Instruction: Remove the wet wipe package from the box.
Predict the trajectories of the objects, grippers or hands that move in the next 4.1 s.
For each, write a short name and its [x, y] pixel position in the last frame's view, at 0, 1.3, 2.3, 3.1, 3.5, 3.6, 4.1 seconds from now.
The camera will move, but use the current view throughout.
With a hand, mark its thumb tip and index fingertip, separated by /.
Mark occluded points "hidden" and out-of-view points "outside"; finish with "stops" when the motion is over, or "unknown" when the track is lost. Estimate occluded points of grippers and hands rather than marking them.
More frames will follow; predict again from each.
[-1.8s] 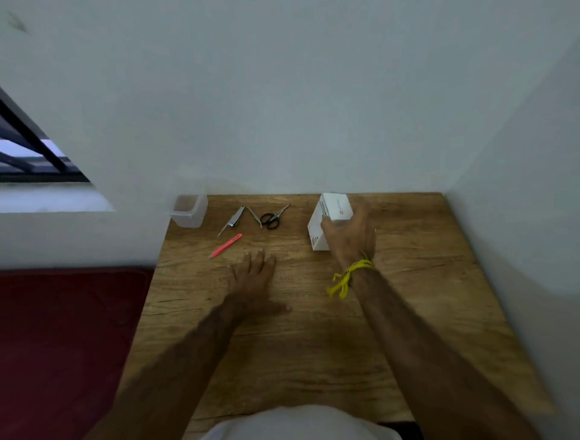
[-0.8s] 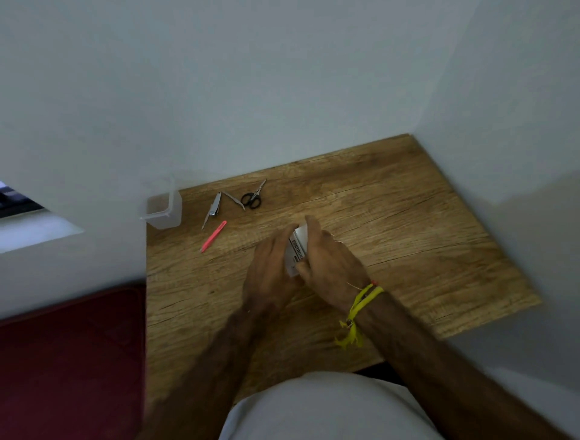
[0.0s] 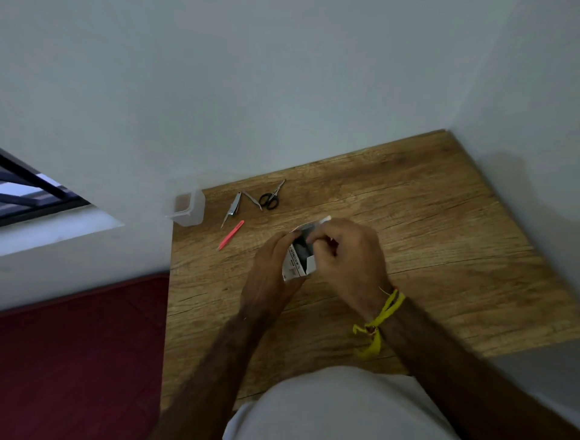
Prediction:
white cardboard box: [302, 253] [308, 261] [305, 254] [302, 254] [307, 238] [313, 228] [316, 229]
green and orange wet wipe packet: hidden hidden [309, 248] [303, 240] [316, 199] [338, 179] [359, 208]
small white wet wipe: hidden hidden hidden hidden [341, 188] [365, 175] [380, 200]
left hand: [313, 275]/[295, 232] [322, 283]/[305, 239] [315, 276]/[297, 229] [319, 274]/[293, 224] [322, 255]/[294, 213] [324, 249]/[299, 207] [326, 237]/[305, 209]
right hand: [322, 231]/[311, 232] [317, 245]/[322, 248] [312, 248]/[312, 234] [308, 235]/[310, 234] [335, 189]/[338, 187] [355, 178]/[357, 174] [371, 203]/[382, 194]

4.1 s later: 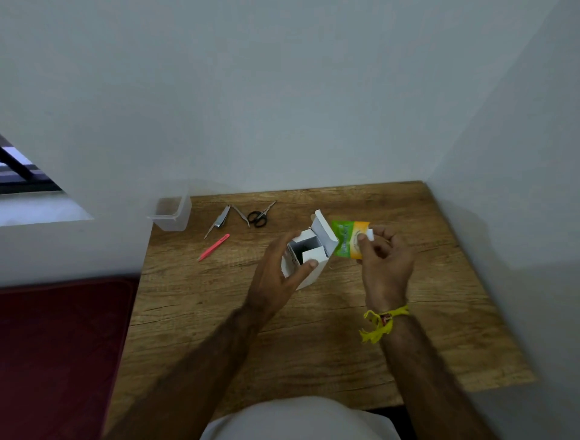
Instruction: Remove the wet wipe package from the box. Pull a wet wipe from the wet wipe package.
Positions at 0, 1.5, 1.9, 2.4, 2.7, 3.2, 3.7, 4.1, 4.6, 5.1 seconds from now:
white cardboard box: [308, 254] [296, 262] [296, 264] [287, 246] [307, 198] [325, 185] stops
green and orange wet wipe packet: [350, 239] [319, 241] [313, 238] [344, 246] [345, 243] [343, 243] [342, 242] [323, 264] [257, 328] [256, 325]
small white wet wipe: [370, 235] hidden hidden hidden hidden hidden hidden hidden [274, 316] [272, 313]
left hand: [317, 263]/[298, 233] [315, 286]/[282, 230] [315, 290]/[279, 234] [298, 258]/[274, 222] [312, 212]/[294, 181] [328, 196]/[313, 168] [314, 221]/[290, 180] [260, 308]/[246, 277] [253, 343]/[244, 309] [241, 335]/[239, 312]
right hand: [362, 237]/[371, 230] [299, 261]/[309, 247] [290, 257]/[310, 245] [346, 248]/[349, 243] [350, 247]/[351, 241] [350, 248]/[349, 243] [349, 247]/[348, 243] [330, 268]/[330, 261] [268, 324]/[271, 312] [271, 315]/[273, 314]

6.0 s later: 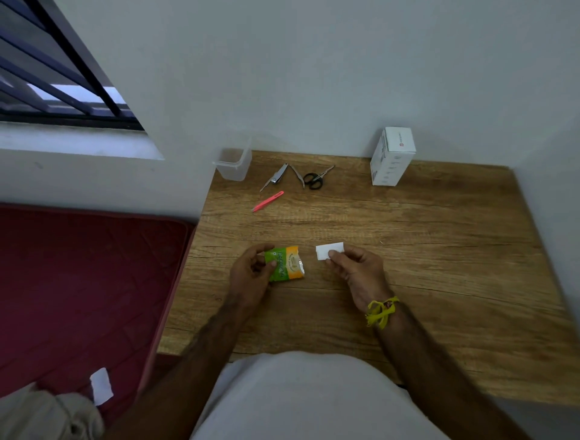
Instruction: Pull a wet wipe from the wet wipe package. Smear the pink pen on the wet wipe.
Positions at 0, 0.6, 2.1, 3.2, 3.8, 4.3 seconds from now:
small white wet wipe: [330, 250] [324, 221] [328, 220] [344, 270] stops
pink pen: [268, 201] [268, 201] [306, 240] [339, 289] stops
left hand: [272, 262]/[272, 245] [269, 257]/[260, 237] [302, 250]/[302, 237] [344, 299]/[346, 288] stops
right hand: [330, 254]/[333, 247] [324, 220]/[325, 217] [330, 218]/[330, 216] [351, 276]/[347, 269] stops

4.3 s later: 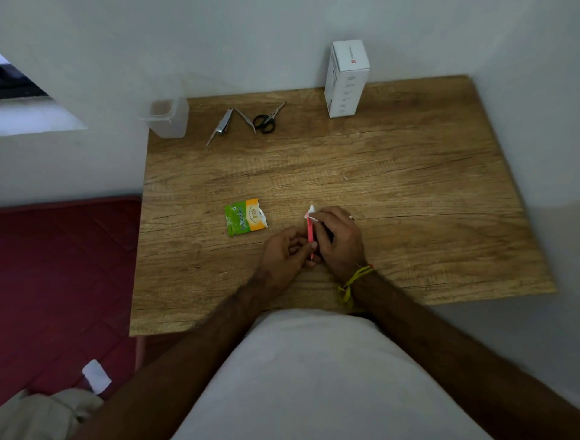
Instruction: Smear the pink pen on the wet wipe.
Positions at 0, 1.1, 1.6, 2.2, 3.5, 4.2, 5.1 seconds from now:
small white wet wipe: [311, 212] [307, 221] [309, 220] [326, 211] [309, 230] [310, 236] [313, 245]
left hand: [314, 246]/[315, 234] [312, 246]/[315, 234] [315, 246]/[313, 223] [316, 246]/[307, 216] [314, 250]/[313, 218] [302, 217]/[309, 217] [301, 219]/[303, 215]
right hand: [318, 221]/[312, 214] [317, 231]/[309, 224] [317, 230]/[309, 222] [332, 213]/[334, 206] [320, 237]/[310, 230] [321, 241]/[311, 235] [319, 250]/[313, 244]

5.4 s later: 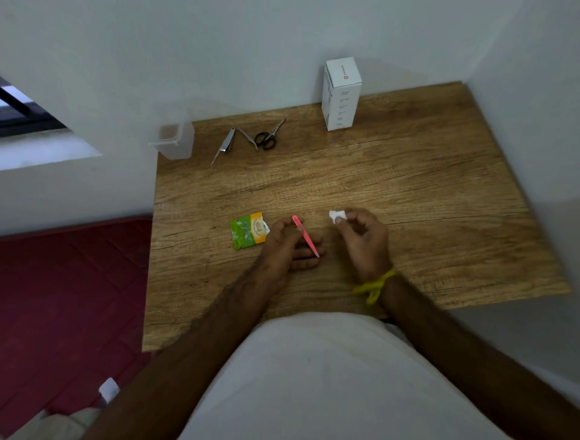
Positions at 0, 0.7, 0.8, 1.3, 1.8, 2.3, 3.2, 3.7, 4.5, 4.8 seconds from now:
small white wet wipe: [337, 216] [323, 212] [312, 216] [307, 225] [309, 225] [310, 222] [310, 234] [309, 235] [312, 247] [316, 255]
pink pen: [305, 236] [312, 244] [313, 245] [313, 246] [313, 246] [313, 245] [314, 248] [314, 248] [312, 243] [312, 243]
left hand: [303, 225]/[304, 222] [313, 246]/[316, 232] [314, 245]/[318, 231] [314, 246]/[318, 231] [315, 246]/[319, 232] [315, 247]/[318, 231] [316, 249]/[313, 229] [320, 267]/[310, 229] [308, 232]/[310, 229] [309, 235]/[309, 228]
right hand: [336, 222]/[333, 217] [327, 220]/[324, 213] [321, 226]/[316, 217] [319, 233]/[311, 225] [318, 235]/[311, 225] [319, 232]/[311, 222] [320, 240]/[312, 234] [319, 243]/[311, 237] [320, 254]/[312, 248] [320, 261]/[313, 253]

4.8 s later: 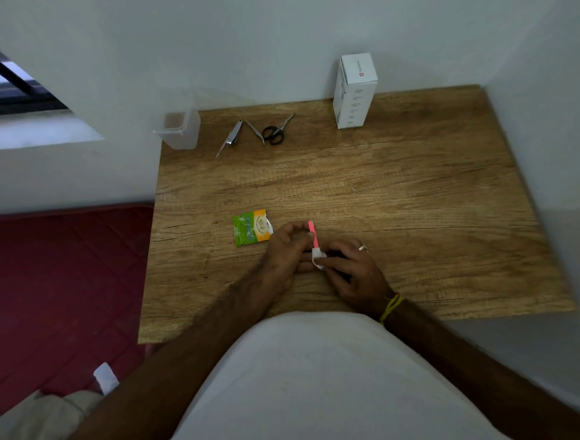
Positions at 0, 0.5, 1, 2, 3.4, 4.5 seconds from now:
small white wet wipe: [318, 257] [321, 264] [336, 231] [331, 249] [326, 257] [321, 253]
left hand: [312, 236]/[313, 229] [309, 233]/[310, 227] [304, 233]/[307, 230] [302, 231]/[304, 228] [307, 230]/[308, 234] [313, 237]/[306, 233]
right hand: [322, 263]/[316, 255] [327, 267]/[321, 262] [342, 229]/[338, 228] [333, 248]/[330, 244] [330, 249]/[323, 249] [325, 244]/[324, 254]

